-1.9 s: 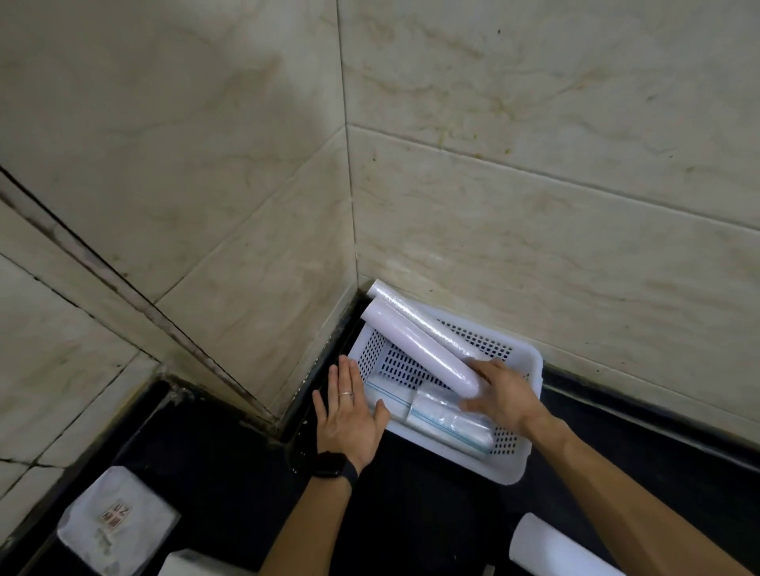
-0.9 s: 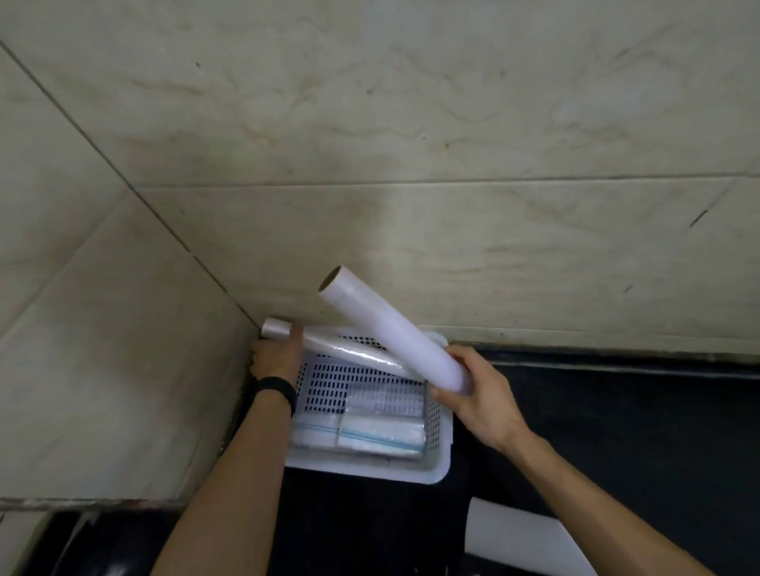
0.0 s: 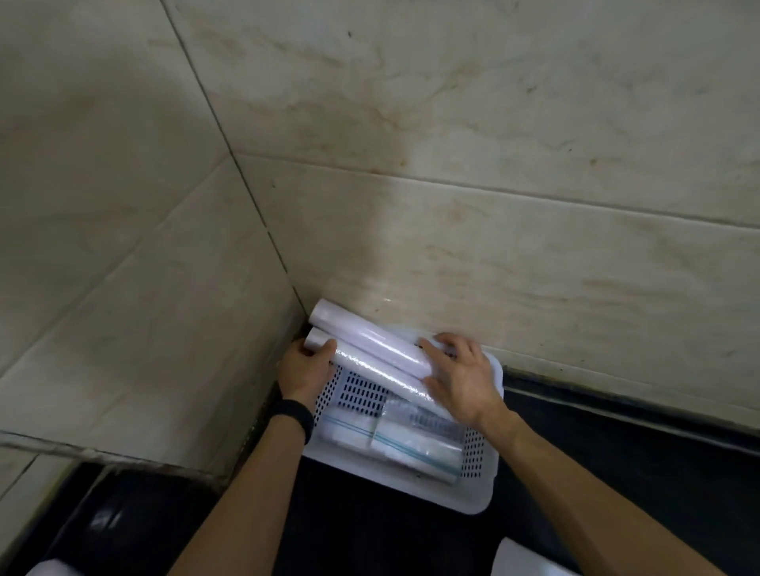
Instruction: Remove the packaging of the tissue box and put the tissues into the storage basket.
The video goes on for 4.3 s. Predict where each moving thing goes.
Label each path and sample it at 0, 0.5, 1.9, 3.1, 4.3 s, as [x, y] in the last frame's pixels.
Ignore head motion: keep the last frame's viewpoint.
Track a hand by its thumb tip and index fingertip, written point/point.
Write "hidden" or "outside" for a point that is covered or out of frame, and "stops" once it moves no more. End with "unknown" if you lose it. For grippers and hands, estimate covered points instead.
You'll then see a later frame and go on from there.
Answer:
thick pale purple plastic wrap roll: [378, 341] [382, 349] [387, 354] stops
larger bundle of blue-striped zip bags: [418, 442] [418, 442] [379, 444] [457, 498] [470, 421]
smaller bundle of blue-striped zip bags: [348, 429] [348, 429] [348, 429] [348, 429] [378, 439]
left hand: [334, 341]/[330, 346] [331, 349]/[325, 352] [351, 438]/[338, 434] [457, 486]/[462, 469] [343, 419]/[367, 398]
right hand: [427, 381]/[425, 343] [430, 412]/[441, 370] [438, 448]/[445, 403] [475, 525]/[445, 506] [487, 443]/[481, 428]

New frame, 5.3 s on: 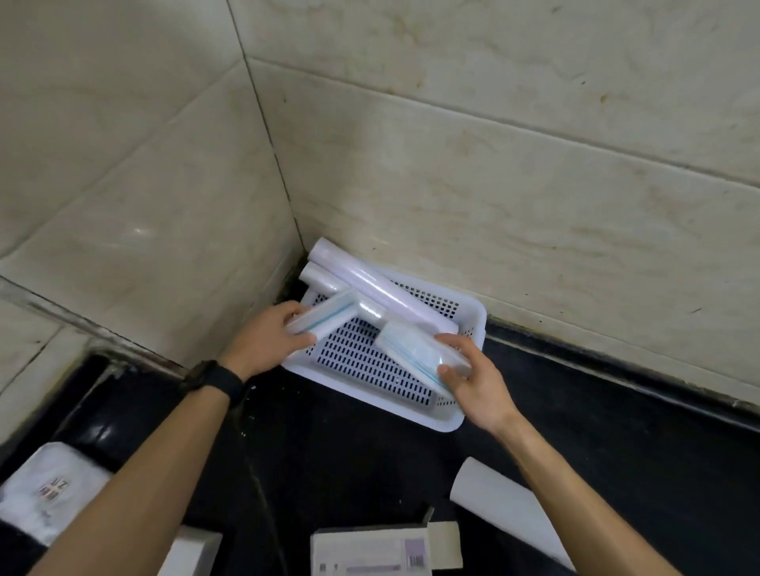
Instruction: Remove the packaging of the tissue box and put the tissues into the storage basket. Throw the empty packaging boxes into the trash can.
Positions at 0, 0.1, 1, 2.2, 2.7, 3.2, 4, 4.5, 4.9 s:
larger bundle of blue-striped zip bags: [420, 355] [420, 356] [369, 366] [383, 372] [380, 372] [372, 364] stops
smaller bundle of blue-striped zip bags: [324, 316] [328, 316] [371, 336] [386, 358] [384, 358] [377, 351] stops
left hand: [318, 337]/[313, 324] [320, 336]/[315, 324] [335, 337]/[359, 330] [374, 356]/[382, 340] [366, 354]/[380, 339] [361, 353]/[376, 328] outside/[363, 521] outside outside
right hand: [441, 366]/[435, 339] [444, 365]/[435, 338] [395, 374]/[395, 364] [410, 369]/[406, 358] [401, 370]/[402, 362] [412, 385]/[417, 358] outside/[487, 551] outside outside

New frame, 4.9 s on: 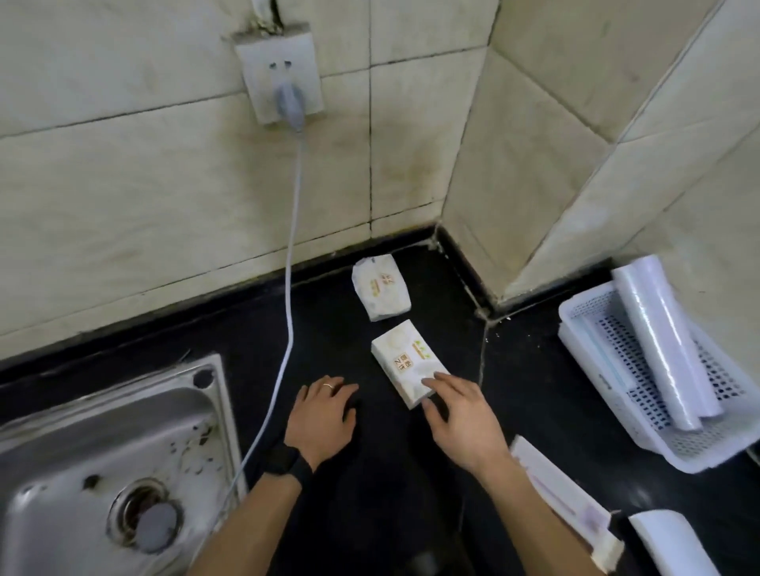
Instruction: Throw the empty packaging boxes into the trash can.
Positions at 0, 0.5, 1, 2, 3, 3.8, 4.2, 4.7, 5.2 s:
white tissue box with gold print: [410, 361] [408, 360] [446, 286] [433, 249] [448, 276] [448, 276] [448, 276] [448, 276] hidden
soft white tissue pack: [381, 286] [381, 286] [381, 284] [389, 271] [440, 241] [442, 244] [442, 244] [442, 244] hidden
open white and purple carton: [562, 492] [562, 492] [562, 492] [562, 492] [562, 492] [562, 492] [562, 492] [594, 530] outside
long white printed packaging sleeve: [674, 546] [674, 546] [674, 546] [674, 546] [674, 546] [674, 546] [674, 546] outside outside
left hand: [353, 405]/[357, 378] [354, 421]/[348, 385] [396, 319]/[384, 278] [389, 293]/[399, 263] [456, 272]/[453, 249] [525, 474]/[532, 439] [562, 524]/[599, 466] [583, 543]/[602, 493] outside
right hand: [426, 398]/[425, 374] [403, 402]/[418, 367] [436, 316]/[465, 285] [426, 278]/[446, 249] [452, 373]/[471, 343] [580, 531]/[600, 502] outside outside outside

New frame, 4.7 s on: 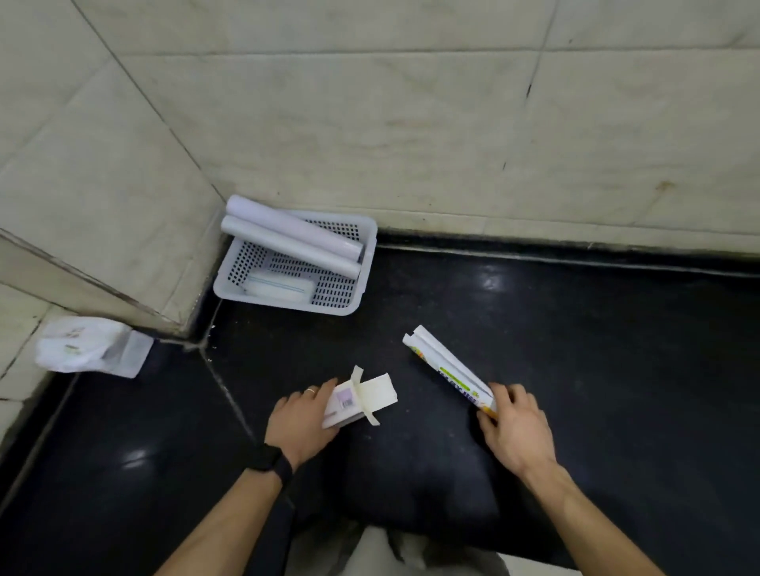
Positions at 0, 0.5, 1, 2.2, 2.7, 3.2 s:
open white and purple carton: [346, 403] [473, 429] outside hidden outside outside
long white printed packaging sleeve: [451, 371] [575, 486] outside outside outside outside
left hand: [343, 420]/[333, 375] [464, 448]/[469, 393] outside unknown
right hand: [480, 415]/[490, 390] [583, 575]/[610, 553] outside unknown

